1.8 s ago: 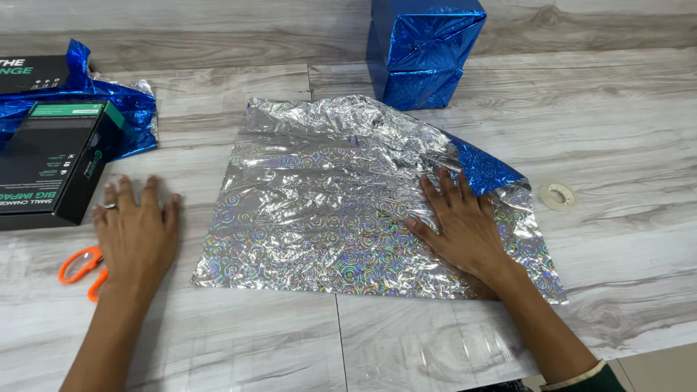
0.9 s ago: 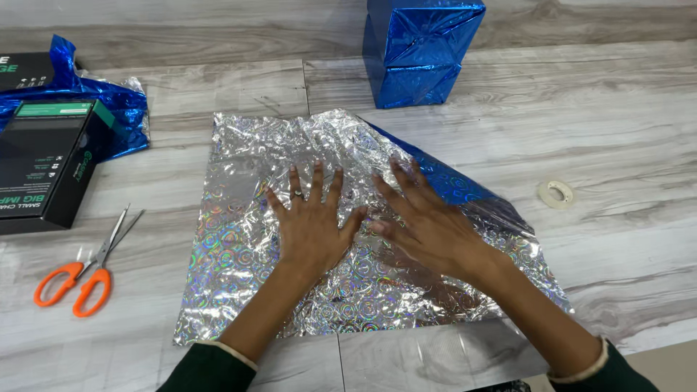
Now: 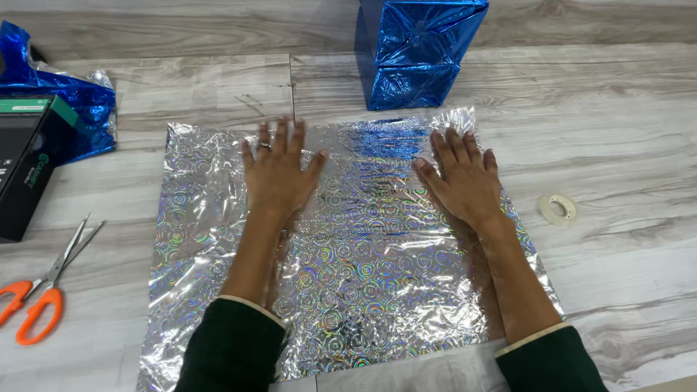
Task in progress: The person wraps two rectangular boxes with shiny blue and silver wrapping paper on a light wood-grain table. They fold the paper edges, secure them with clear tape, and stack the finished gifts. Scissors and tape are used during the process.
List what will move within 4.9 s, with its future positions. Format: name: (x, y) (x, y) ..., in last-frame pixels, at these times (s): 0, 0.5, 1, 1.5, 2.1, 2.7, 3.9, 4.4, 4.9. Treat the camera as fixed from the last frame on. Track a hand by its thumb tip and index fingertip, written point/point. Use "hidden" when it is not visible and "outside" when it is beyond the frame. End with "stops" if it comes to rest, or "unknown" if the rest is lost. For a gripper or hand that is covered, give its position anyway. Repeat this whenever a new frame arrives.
blue and silver holographic wrapping sheet: (340, 242) (343, 237) (342, 239) (349, 239) (337, 237) (321, 235) (344, 236) (342, 235) (351, 231)
left hand: (325, 152)/(299, 118) (309, 141)/(279, 111) (256, 141)/(227, 113) (235, 148)/(199, 111) (368, 173)/(336, 137) (288, 160)/(257, 127) (239, 148)/(210, 124) (245, 148)/(212, 127) (269, 147)/(249, 120)
right hand: (420, 164)/(437, 132) (423, 161)/(441, 126) (421, 161)/(438, 128) (421, 157)/(439, 124) (428, 157)/(439, 125) (308, 220)/(314, 163) (423, 129)/(451, 95) (325, 218)/(346, 165) (437, 146)/(454, 124)

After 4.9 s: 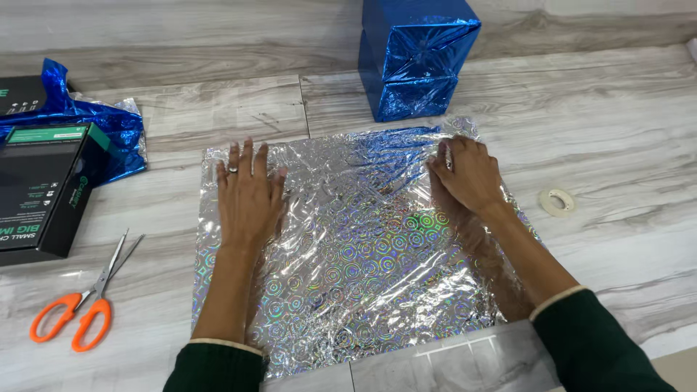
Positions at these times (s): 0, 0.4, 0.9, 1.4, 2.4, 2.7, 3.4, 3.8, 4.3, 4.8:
blue and silver holographic wrapping sheet: (365, 242) (361, 233) (358, 225) (355, 229) (352, 235) (349, 241) (349, 241) (349, 241) (361, 237) (360, 229)
black and green rectangular box: (39, 192) (39, 192) (39, 192) (39, 192) (39, 192) (39, 192) (227, 149) (405, 215) (416, 210) (412, 202)
left hand: (281, 169)/(262, 145) (289, 172)/(275, 156) (290, 173)/(275, 155) (288, 174)/(273, 155) (272, 167)/(263, 146) (156, 157)/(86, 133) (157, 118)/(224, 122) (380, 206)/(367, 190) (431, 227)/(389, 163) (416, 228)/(382, 170)
right hand: (435, 158)/(450, 137) (434, 123)/(437, 116) (442, 118)/(442, 117) (456, 102)/(456, 101) (323, 156)/(282, 160) (335, 153)/(296, 153) (433, 113)/(369, 102) (543, 166)/(471, 150) (504, 183)/(524, 178) (513, 197)/(529, 197)

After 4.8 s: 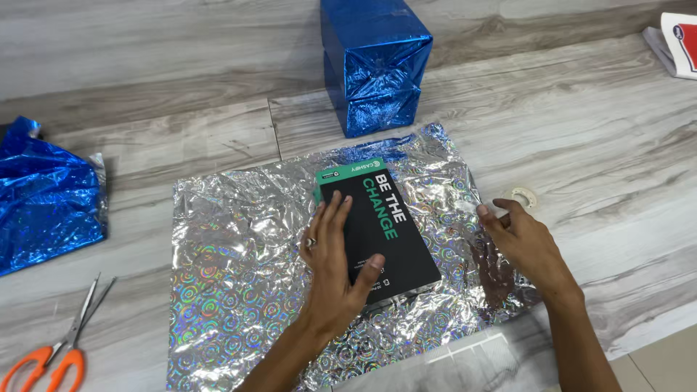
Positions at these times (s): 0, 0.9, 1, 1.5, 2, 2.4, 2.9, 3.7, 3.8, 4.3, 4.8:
blue and silver holographic wrapping sheet: (332, 261) (345, 268) (346, 273) (346, 277) (305, 290) (308, 285) (314, 293) (315, 253) (318, 249) (314, 256) (318, 264)
black and green rectangular box: (377, 233) (383, 241) (381, 247) (386, 243) (371, 244) (375, 248) (364, 230) (368, 232) (360, 233) (340, 224) (341, 223)
small strip of clear tape: hidden hidden hidden (527, 205) hidden hidden hidden hidden hidden (324, 103) (389, 200)
left hand: (382, 260)/(346, 203) (404, 290)/(359, 225) (410, 309)/(361, 225) (392, 344)/(376, 233) (406, 332)/(357, 224) (408, 330)/(365, 222) (397, 328)/(386, 278) (401, 323)/(395, 296) (407, 315)/(397, 298) (401, 307)/(395, 298) (408, 324)/(395, 278)
right hand: (481, 214)/(500, 210) (507, 211)/(494, 230) (511, 213)/(497, 227) (489, 210)/(476, 209) (380, 215)/(375, 241) (405, 205)/(371, 229) (434, 161)/(397, 180) (387, 86)/(368, 114) (364, 87)/(355, 115) (318, 97)/(322, 100) (398, 188)/(384, 188)

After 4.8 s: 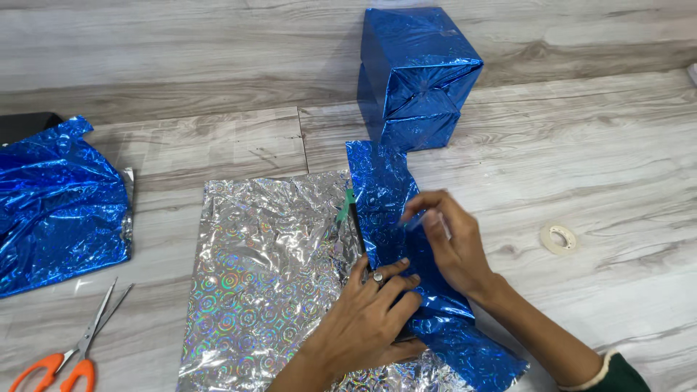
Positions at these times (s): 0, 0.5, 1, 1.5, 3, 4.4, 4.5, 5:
blue and silver holographic wrapping sheet: (332, 278) (323, 295) (331, 284) (325, 286) (323, 294) (325, 288) stops
black and green rectangular box: (357, 234) (375, 314) (371, 304) (363, 298) (372, 270) (381, 292) (379, 293) (374, 280)
left hand: (423, 353)/(413, 302) (404, 333)/(376, 294) (413, 195)/(421, 180) (409, 181)/(406, 154) (340, 229)/(337, 223) (378, 239)/(371, 222) (378, 236)/(374, 224) (393, 257)/(377, 221)
right hand: (427, 210)/(411, 207) (388, 273)/(367, 225) (378, 285)/(372, 232) (386, 331)/(372, 258) (369, 367)/(423, 273) (368, 373)/(395, 287) (360, 382)/(393, 292) outside/(393, 288)

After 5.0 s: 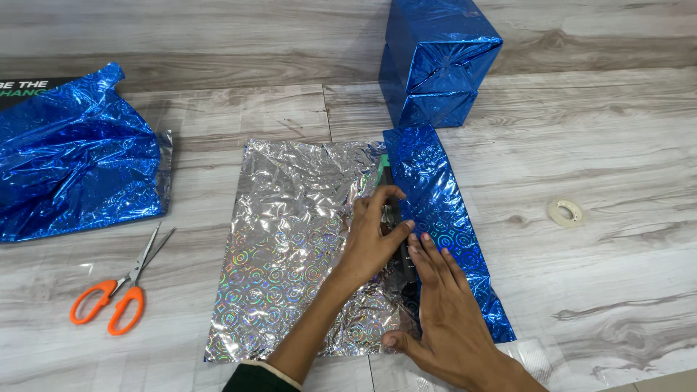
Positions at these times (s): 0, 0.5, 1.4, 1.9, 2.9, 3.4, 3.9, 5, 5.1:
black and green rectangular box: (399, 242) (399, 237) (395, 232) stops
small strip of clear tape: hidden (432, 259) (406, 203) (396, 181) (397, 188) (400, 185) stops
left hand: (415, 224)/(401, 191) (416, 228)/(403, 190) (413, 228)/(397, 189) (413, 228)/(398, 191) (412, 226)/(391, 185) (414, 225)/(384, 186) (411, 223)/(375, 173) (411, 222)/(388, 195) (411, 223)/(392, 199)
right hand: (379, 342)/(417, 246) (440, 249)/(440, 211) (413, 173)/(402, 158) (421, 188)/(402, 177) (437, 200)/(400, 190) (447, 209)/(402, 185) (464, 207)/(413, 190) (459, 225)/(470, 193) (467, 226)/(470, 193)

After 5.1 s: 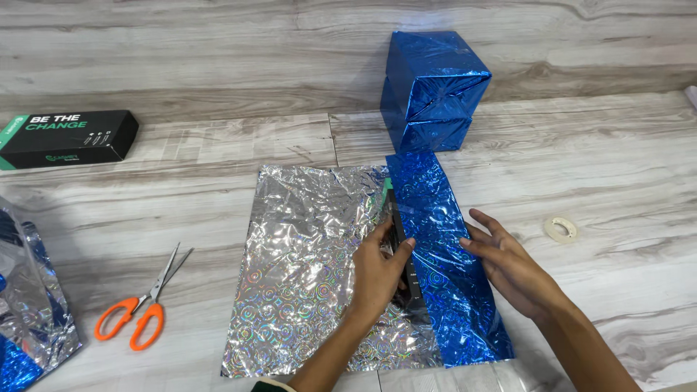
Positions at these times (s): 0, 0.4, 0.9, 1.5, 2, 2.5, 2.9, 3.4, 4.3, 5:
blue and silver holographic wrapping sheet: (365, 261) (380, 268) (390, 266) (362, 268) (362, 258) (356, 263) (353, 260) (360, 265) (341, 251) (348, 253)
left hand: (413, 243)/(395, 220) (418, 245)/(401, 230) (363, 216)/(354, 216) (368, 233)/(352, 197) (317, 222)/(299, 207) (306, 218)/(283, 216) (322, 216)/(292, 212) (321, 217)/(301, 221) (286, 223)/(245, 208) (311, 229)/(283, 210)
right hand: (466, 246)/(468, 215) (473, 259)/(484, 199) (452, 250)/(463, 176) (391, 283)/(354, 216) (334, 292)/(310, 243) (346, 300)/(308, 250) (331, 309)/(348, 230) (396, 269)/(396, 228) (365, 290)/(348, 219) (378, 280)/(360, 217)

